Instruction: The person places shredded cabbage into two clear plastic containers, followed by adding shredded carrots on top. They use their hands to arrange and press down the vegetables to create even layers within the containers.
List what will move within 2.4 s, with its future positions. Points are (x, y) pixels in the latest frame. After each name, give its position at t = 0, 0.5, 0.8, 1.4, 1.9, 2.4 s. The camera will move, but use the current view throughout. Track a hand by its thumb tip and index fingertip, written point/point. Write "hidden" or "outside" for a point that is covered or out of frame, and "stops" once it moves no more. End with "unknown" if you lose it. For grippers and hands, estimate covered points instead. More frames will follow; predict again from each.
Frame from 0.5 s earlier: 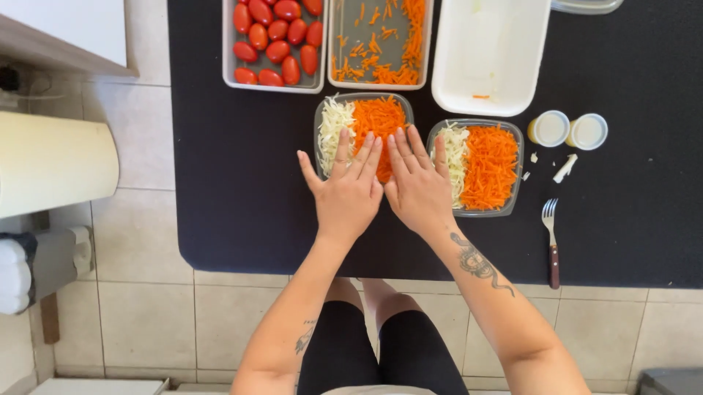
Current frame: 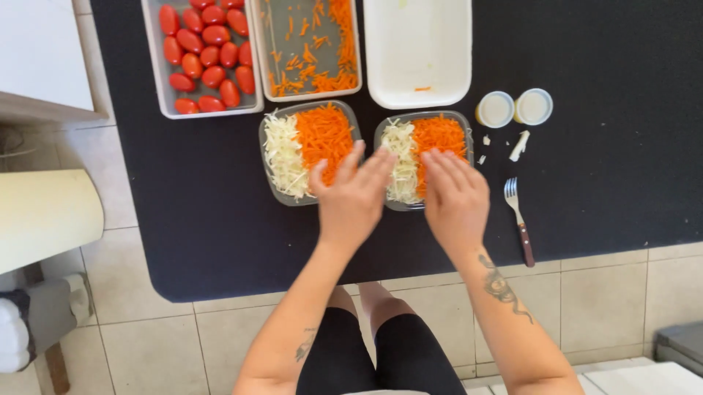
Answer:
left hand: (386, 179)/(398, 157) (437, 166)/(443, 131) (436, 163)/(440, 130) (438, 182)/(445, 146) (440, 208)/(446, 172) (438, 225)/(444, 192)
right hand: (427, 172)/(422, 155) (449, 168)/(449, 132) (446, 165)/(446, 129) (445, 186)/(443, 150) (450, 208)/(445, 172) (449, 222)/(443, 188)

